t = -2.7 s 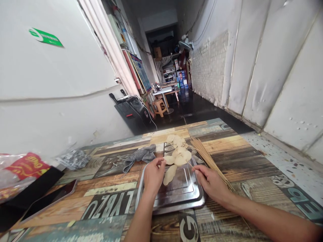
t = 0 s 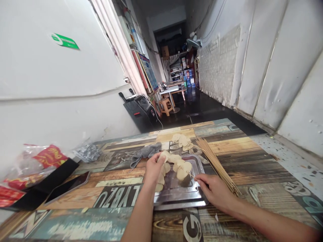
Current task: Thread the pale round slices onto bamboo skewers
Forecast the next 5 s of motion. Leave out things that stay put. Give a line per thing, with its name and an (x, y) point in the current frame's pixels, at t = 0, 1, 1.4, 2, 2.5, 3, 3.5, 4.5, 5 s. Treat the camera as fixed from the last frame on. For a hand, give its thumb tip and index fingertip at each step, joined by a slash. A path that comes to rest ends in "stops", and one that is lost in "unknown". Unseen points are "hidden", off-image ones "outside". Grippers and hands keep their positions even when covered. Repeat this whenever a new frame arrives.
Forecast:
bamboo skewer loaded with pale slices: (182, 168) (179, 168) (178, 169) (178, 167) (179, 167) (181, 166) (181, 166) (181, 165) (184, 158)
pale round slice: (164, 157) (164, 156) (163, 155) (165, 157) (167, 157) (172, 156) (173, 157) (173, 156) hidden
left hand: (167, 155)/(165, 153) (164, 156)/(163, 154) (162, 156)/(160, 155) (166, 155)/(165, 154) (167, 155)/(164, 156) (171, 155)/(172, 155) (175, 161)/(172, 154) (175, 160)/(175, 153) (168, 162)/(167, 159)
right hand: (198, 181)/(194, 184) (197, 181)/(195, 188) (196, 181)/(194, 187) (197, 180)/(193, 185) (198, 181)/(191, 182) (197, 178)/(191, 179) (198, 177)/(192, 181) (198, 178)/(192, 179) (201, 173)/(195, 173)

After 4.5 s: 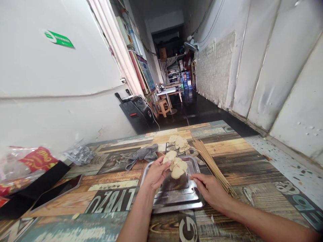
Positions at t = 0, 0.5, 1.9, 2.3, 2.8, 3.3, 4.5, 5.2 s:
bamboo skewer loaded with pale slices: (177, 167) (180, 159) (184, 155) (175, 169) stops
pale round slice: hidden hidden (172, 162) (157, 157) stops
left hand: (172, 161)/(172, 155) (164, 164)/(163, 160) (172, 163)/(172, 164) (159, 157)/(157, 152) (159, 156)/(157, 157) (158, 155)/(156, 156) (158, 155)/(157, 156) (159, 155)/(158, 154)
right hand: (194, 179)/(188, 181) (197, 175)/(192, 175) (200, 171)/(194, 170) (194, 181)/(188, 182) stops

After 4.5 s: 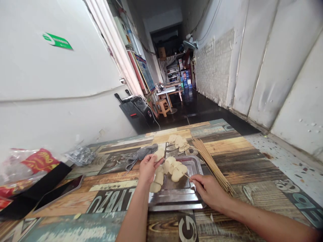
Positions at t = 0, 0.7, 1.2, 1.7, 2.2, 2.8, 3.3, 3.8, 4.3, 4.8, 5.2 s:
left hand: (157, 155)/(156, 156) (158, 155)/(157, 154) (157, 157)/(156, 156) (161, 158)/(160, 156) (159, 157)/(158, 153) (160, 157)/(158, 153) (161, 157)/(160, 153) (161, 156)/(159, 154) (165, 158)/(163, 152) (163, 160)/(162, 154) (159, 153)/(163, 157)

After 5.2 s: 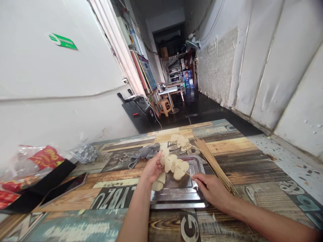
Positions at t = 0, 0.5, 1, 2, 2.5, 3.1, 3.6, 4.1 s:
bamboo skewer loaded with pale slices: (177, 167) (175, 172) (175, 171) (176, 169) (176, 167) (177, 164) (180, 155) (176, 155)
pale round slice: (165, 155) (161, 162) (161, 163) (162, 161) (162, 159) (164, 156) hidden hidden
left hand: (162, 152)/(165, 156) (166, 162)/(164, 161) (166, 163)/(165, 162) (165, 159)/(166, 158) (164, 157)/(165, 157) (165, 158)/(166, 158) (170, 160)/(172, 165) (182, 162)/(183, 163)
right hand: (196, 180)/(191, 181) (195, 184)/(190, 186) (196, 184)/(191, 186) (196, 179)/(191, 182) (196, 178)/(191, 180) (197, 176)/(192, 179) (198, 171)/(195, 174) (192, 174)/(189, 176)

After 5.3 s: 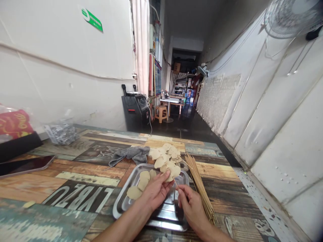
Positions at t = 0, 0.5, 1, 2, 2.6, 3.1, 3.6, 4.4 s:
bamboo skewer loaded with pale slices: (169, 167) (169, 167) (167, 169) (164, 172) (175, 153) (196, 148) (205, 153) (205, 153)
pale round slice: hidden hidden hidden hidden (143, 179) (143, 179) (154, 173) (149, 175)
single bamboo skewer: hidden hidden hidden hidden hidden hidden (198, 173) (201, 165)
left hand: (170, 172)/(169, 171) (163, 165)/(165, 163) (164, 165)/(166, 164) (168, 170)/(169, 168) (165, 168)/(167, 170) (169, 174)/(171, 176) (157, 172)/(158, 169) (148, 176)/(145, 171)
right hand: (178, 189)/(174, 191) (178, 189)/(174, 190) (177, 190)/(173, 192) (177, 194)/(173, 194) (189, 164)/(188, 170) (206, 156)/(204, 159) (202, 174)/(205, 177) (205, 167)/(203, 170)

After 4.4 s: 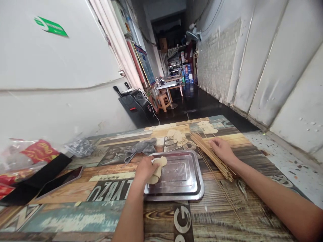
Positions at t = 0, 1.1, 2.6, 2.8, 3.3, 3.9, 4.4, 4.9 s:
pale round slice: (160, 162) (168, 153) (170, 152) (170, 151) (172, 152) (171, 151) (173, 152) (173, 154)
single bamboo skewer: (206, 141) (182, 165) stops
left hand: (159, 163)/(155, 160) (168, 155)/(165, 151) (170, 151)/(166, 152) (170, 152)/(166, 152) (172, 152)/(169, 152) stops
right hand: (210, 141)/(209, 145) (191, 173)/(187, 173) (192, 171)/(187, 173) (192, 171)/(187, 173) (191, 171)/(187, 172) (191, 171)/(188, 173) (191, 170)/(187, 172) (191, 172)/(184, 171)

